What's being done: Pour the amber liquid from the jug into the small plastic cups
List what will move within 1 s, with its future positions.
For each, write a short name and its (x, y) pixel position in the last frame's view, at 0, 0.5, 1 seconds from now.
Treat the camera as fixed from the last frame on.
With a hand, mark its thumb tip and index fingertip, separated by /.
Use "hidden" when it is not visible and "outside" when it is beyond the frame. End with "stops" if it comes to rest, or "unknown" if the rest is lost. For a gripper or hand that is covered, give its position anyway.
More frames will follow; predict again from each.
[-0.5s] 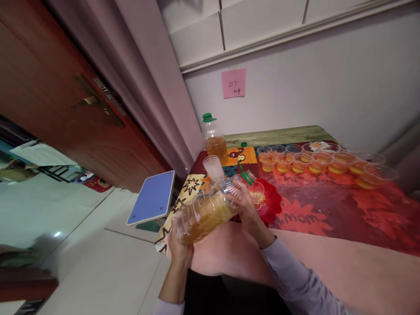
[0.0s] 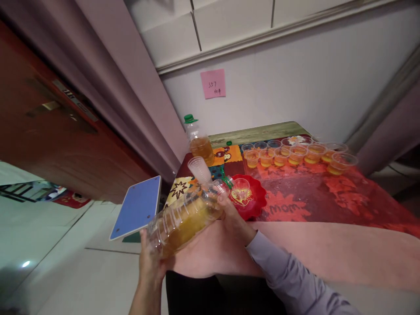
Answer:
left hand: (147, 224)/(159, 220) (143, 220)/(159, 219) (144, 215)/(158, 215)

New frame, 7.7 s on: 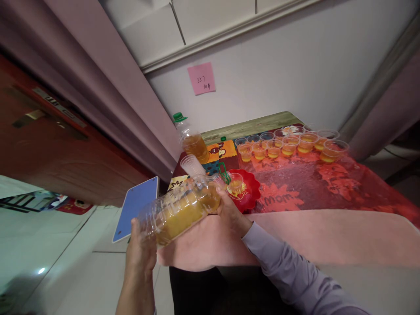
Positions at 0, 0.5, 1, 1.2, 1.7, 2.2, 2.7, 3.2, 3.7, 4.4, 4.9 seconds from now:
clear plastic jug with green handle: (182, 210) (182, 211) (184, 212) (185, 213) (186, 216) (179, 218) (180, 218) (175, 219) (173, 220) (178, 218) (181, 216)
small clear plastic cup: (236, 184) (236, 184) (236, 184) (236, 184) (236, 184) (236, 184) (237, 183) (254, 168) (308, 152) (300, 149) (310, 155)
left hand: (135, 212)/(151, 211) (137, 210)/(154, 211) (142, 213)/(157, 213) (145, 218)/(161, 215) (162, 236)/(160, 217) (175, 245)/(159, 226) (176, 244)/(159, 227) (173, 241)/(158, 228) (173, 240)/(159, 229) (174, 242)/(158, 228) (175, 246)/(159, 227)

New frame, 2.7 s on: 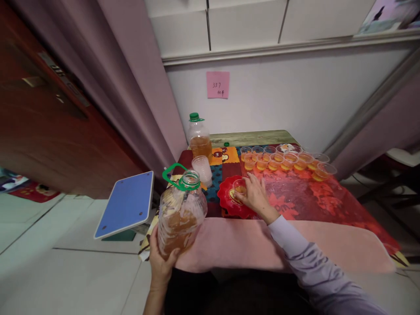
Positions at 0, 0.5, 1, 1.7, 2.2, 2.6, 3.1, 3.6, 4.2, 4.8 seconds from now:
clear plastic jug with green handle: (182, 217) (175, 217) (173, 218) (178, 217) (183, 215) (184, 217) (182, 218) (182, 214) (192, 210) (199, 214)
small clear plastic cup: (240, 189) (259, 177) (302, 170) (298, 166) (306, 172) stops
small clear plastic cup: hidden hidden hidden hidden hidden (201, 165) (209, 147) (239, 190) stops
left hand: (177, 244)/(157, 224) (173, 240)/(155, 226) (174, 239)/(155, 227) (174, 242)/(155, 226) (177, 246)/(158, 224) (179, 247)/(159, 223) (178, 246)/(159, 224) (178, 243)/(158, 223) (185, 239)/(163, 217) (190, 237)/(167, 214)
right hand: (235, 193)/(240, 180) (255, 178)/(264, 171) (296, 167)/(308, 164) (289, 161)/(294, 156) (201, 171)/(195, 167) (203, 167)/(203, 170) (212, 152)/(212, 154) (241, 194)/(242, 197) (227, 202)/(226, 192) (228, 195)/(219, 185)

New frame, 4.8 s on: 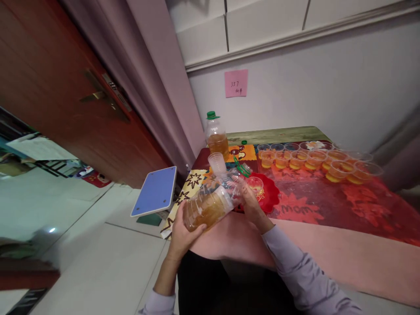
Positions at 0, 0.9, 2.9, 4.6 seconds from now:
left hand: (203, 224)/(185, 201) (198, 221)/(171, 196) (198, 215)/(169, 184) (199, 214)/(169, 182)

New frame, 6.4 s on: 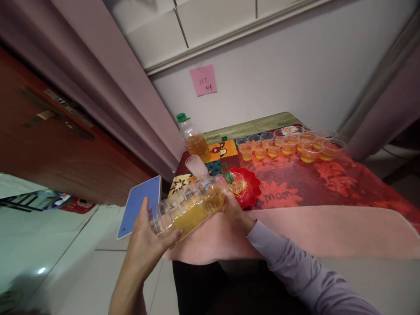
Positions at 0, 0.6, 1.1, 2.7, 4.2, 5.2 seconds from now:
clear plastic jug with green handle: (189, 209) (189, 209) (189, 209) (194, 207) (182, 216) (178, 217)
small clear plastic cup: (237, 182) (237, 182) (237, 182) (237, 182) (234, 183) (289, 152)
left hand: (181, 225)/(145, 197) (180, 226)/(144, 198) (180, 226)/(144, 197) (187, 228)/(166, 206) (184, 232)/(168, 218) (184, 230)/(171, 218)
right hand: (220, 187)/(207, 188) (220, 187)/(207, 189) (220, 187)/(207, 189) (214, 192)/(212, 182) (233, 189)/(237, 173) (283, 155)/(292, 148)

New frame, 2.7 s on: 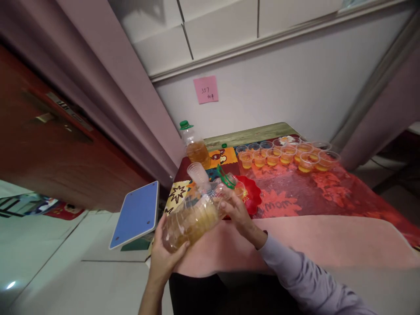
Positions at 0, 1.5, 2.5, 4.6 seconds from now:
clear plastic jug with green handle: (197, 216) (182, 225) (178, 225) (191, 224)
small clear plastic cup: (239, 190) (235, 191) (288, 162) (288, 166)
left hand: (188, 237)/(167, 214) (185, 241)/(167, 226) (185, 239)/(170, 226) (189, 248)/(168, 228)
right hand: (219, 201)/(215, 190) (234, 197)/(238, 180) (282, 164)/(291, 158) (200, 174)/(198, 174)

